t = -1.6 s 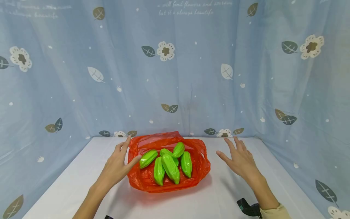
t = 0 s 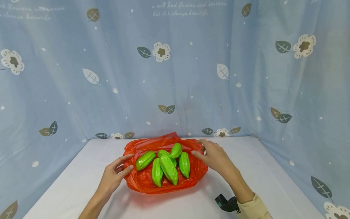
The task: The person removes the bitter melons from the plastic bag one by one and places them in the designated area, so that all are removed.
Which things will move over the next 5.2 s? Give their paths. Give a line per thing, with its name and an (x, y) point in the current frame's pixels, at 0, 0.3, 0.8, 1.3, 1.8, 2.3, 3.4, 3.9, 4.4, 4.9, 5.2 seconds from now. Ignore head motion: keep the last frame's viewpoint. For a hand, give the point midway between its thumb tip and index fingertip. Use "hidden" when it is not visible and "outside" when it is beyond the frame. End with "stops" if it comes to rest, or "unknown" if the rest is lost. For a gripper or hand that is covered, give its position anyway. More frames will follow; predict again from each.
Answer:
right hand: (194, 150) (185, 148) (179, 147) (175, 148) (173, 147) (172, 148) (172, 151) (172, 148) (175, 147) (176, 149) (178, 149)

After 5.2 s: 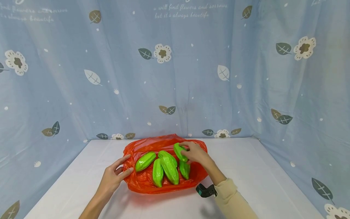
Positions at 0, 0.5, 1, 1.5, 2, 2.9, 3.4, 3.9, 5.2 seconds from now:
green bitter melon: (180, 152) (184, 151) (190, 150) (197, 148) (205, 146) (214, 146) (214, 148) (214, 151) (214, 153)
right hand: (178, 150) (182, 150) (189, 148) (197, 147) (205, 145) (214, 144) (215, 147) (215, 150) (217, 152)

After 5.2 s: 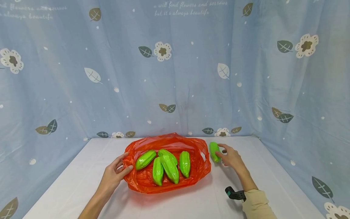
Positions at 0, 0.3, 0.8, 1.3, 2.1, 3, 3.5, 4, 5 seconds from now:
right hand: (217, 150) (217, 150) (218, 147) (214, 145) (208, 144) (204, 142) (196, 141) (189, 145) (184, 151)

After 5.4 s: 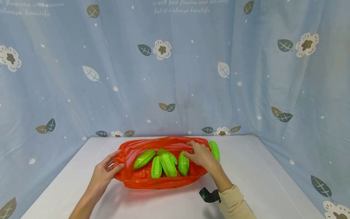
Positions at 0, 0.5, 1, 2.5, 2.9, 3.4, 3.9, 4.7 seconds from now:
right hand: (184, 151) (184, 152) (183, 154) (179, 158) (177, 161) (177, 160) (179, 157) (185, 155)

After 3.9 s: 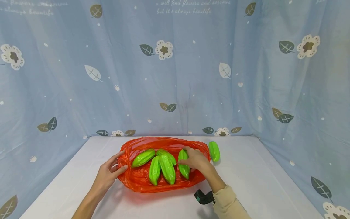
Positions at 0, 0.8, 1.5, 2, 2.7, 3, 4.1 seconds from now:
green bitter melon: (184, 164) (191, 162) (201, 159) (210, 157) (219, 155) (222, 155) (226, 155)
right hand: (179, 157) (186, 155) (197, 152) (206, 150) (216, 148) (219, 148) (225, 148)

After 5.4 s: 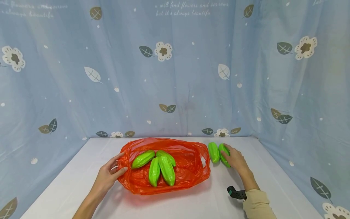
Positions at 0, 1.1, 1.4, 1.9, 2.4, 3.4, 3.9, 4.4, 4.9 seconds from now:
right hand: (224, 149) (219, 145) (213, 143) (193, 154) (178, 165) (167, 163) (167, 163) (164, 165) (163, 166)

